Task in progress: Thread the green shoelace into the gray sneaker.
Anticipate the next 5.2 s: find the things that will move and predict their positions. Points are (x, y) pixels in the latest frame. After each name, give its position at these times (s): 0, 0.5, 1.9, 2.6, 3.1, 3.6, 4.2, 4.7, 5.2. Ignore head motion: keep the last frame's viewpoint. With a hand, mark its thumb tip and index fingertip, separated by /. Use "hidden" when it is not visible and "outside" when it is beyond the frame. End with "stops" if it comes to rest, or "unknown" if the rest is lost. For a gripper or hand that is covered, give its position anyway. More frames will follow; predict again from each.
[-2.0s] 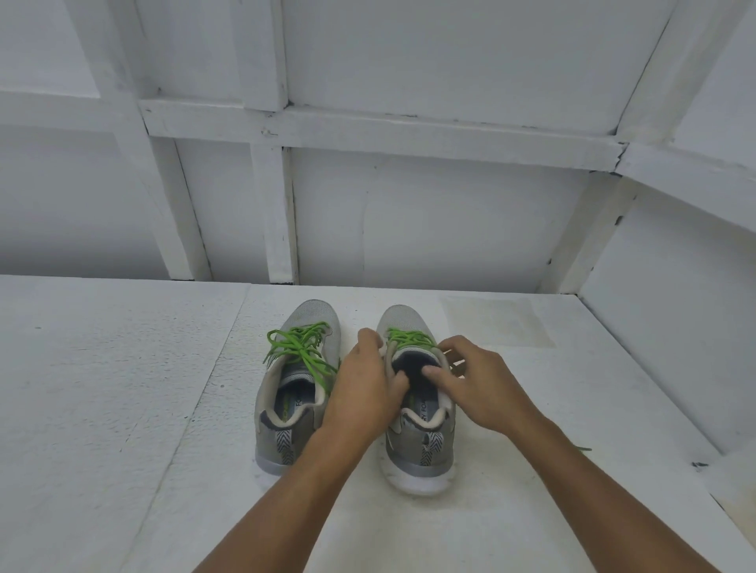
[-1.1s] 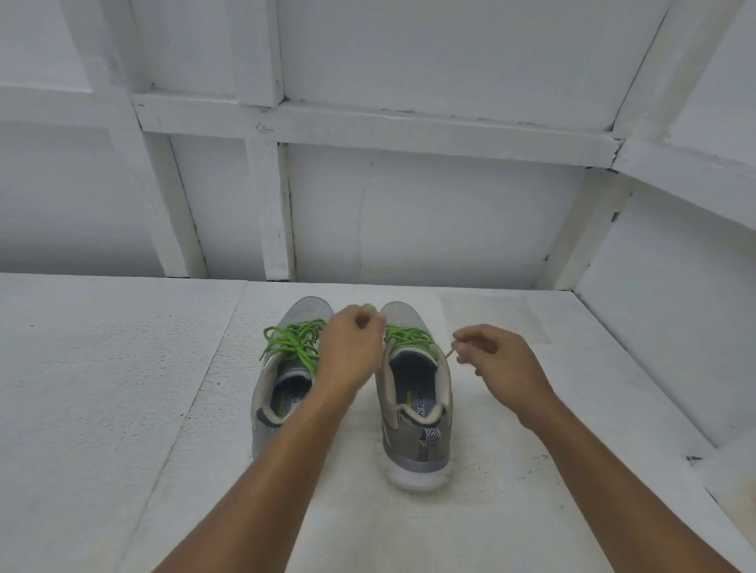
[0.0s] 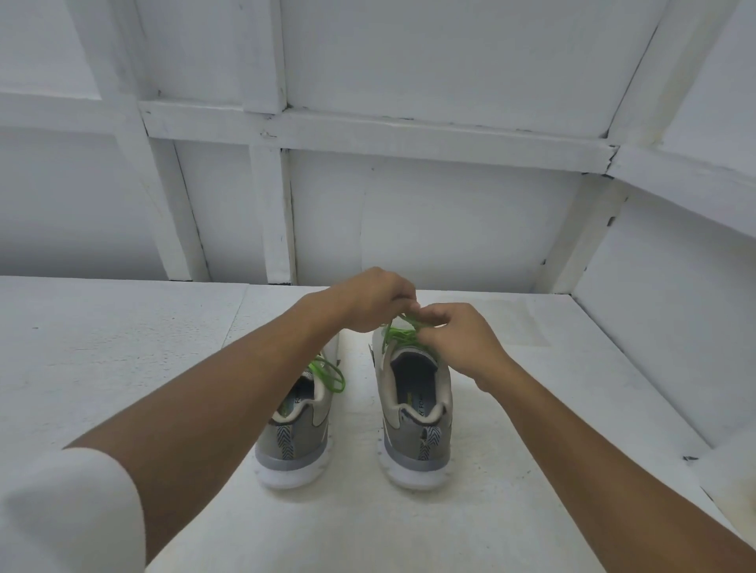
green shoelace: (404, 332) (418, 330) (414, 340) (410, 342) (406, 340) (401, 332) (421, 340) stops
left hand: (412, 297)/(408, 310) (419, 297)/(411, 313) (399, 321)/(388, 330) (371, 344)/(370, 340) (370, 345)/(367, 340) (412, 298)/(406, 306) (408, 332)/(406, 331) stops
right hand: (420, 333)/(406, 316) (437, 292)/(425, 297) (434, 344)/(430, 341) (452, 349)/(443, 357) (433, 324)/(429, 320) (409, 326)/(399, 323) (419, 317)/(416, 327) (419, 347)/(414, 340) (422, 356)/(414, 355)

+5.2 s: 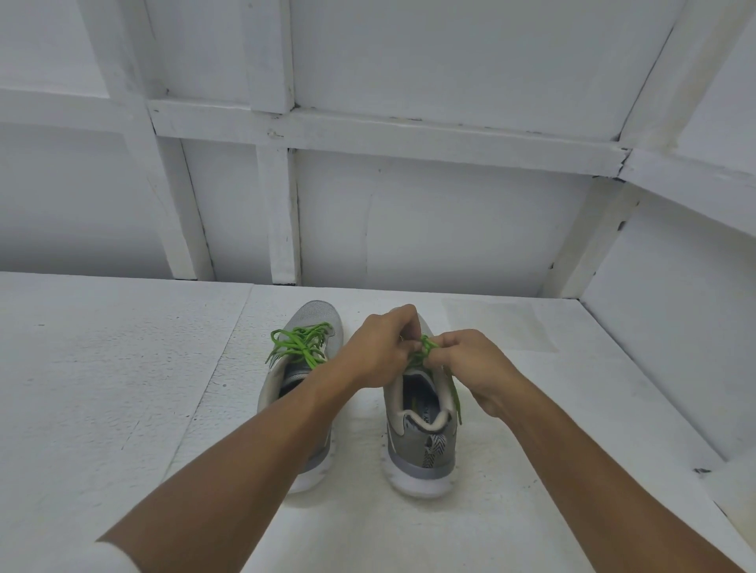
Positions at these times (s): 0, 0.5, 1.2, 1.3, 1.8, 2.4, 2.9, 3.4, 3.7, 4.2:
left hand: (417, 341)/(413, 339) (417, 341)/(419, 339) (400, 329)/(398, 334) (399, 332)/(399, 336) (391, 338)/(395, 341) (389, 334)/(402, 339) (391, 336)/(394, 340) (385, 335)/(387, 339) (385, 338)/(387, 342) (359, 356)/(348, 355)
right hand: (427, 361)/(419, 360) (422, 352)/(418, 343) (437, 356)/(432, 366) (434, 370)/(435, 377) (435, 386)/(443, 395) (431, 380)/(450, 394) (447, 390)/(462, 412) (454, 391)/(477, 414) (460, 394)/(485, 418) (435, 410)/(432, 377)

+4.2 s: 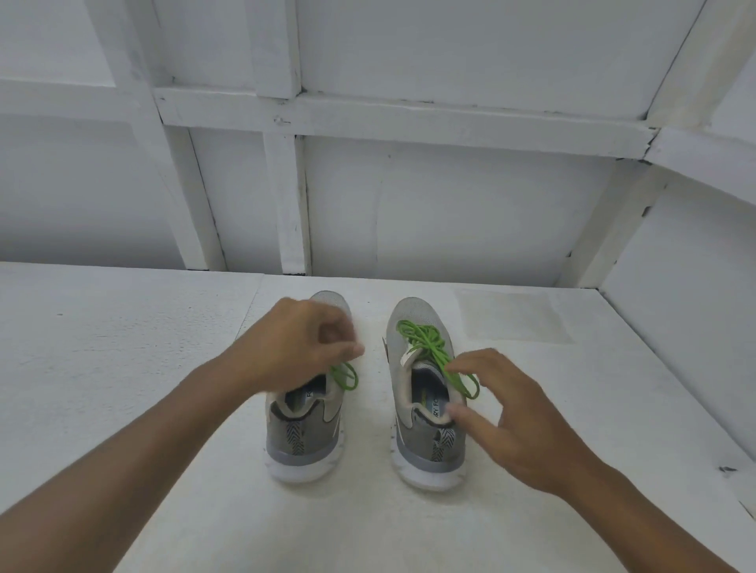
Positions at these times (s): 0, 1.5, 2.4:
gray sneaker: (425, 395) (338, 387) outside
gray sneaker: (307, 398) (254, 406) hidden
green shoelace: (430, 346) (337, 347) outside
left hand: (366, 349)/(355, 347) (300, 451)/(273, 452) unknown
right hand: (444, 404)/(441, 370) (316, 461)/(331, 448) outside

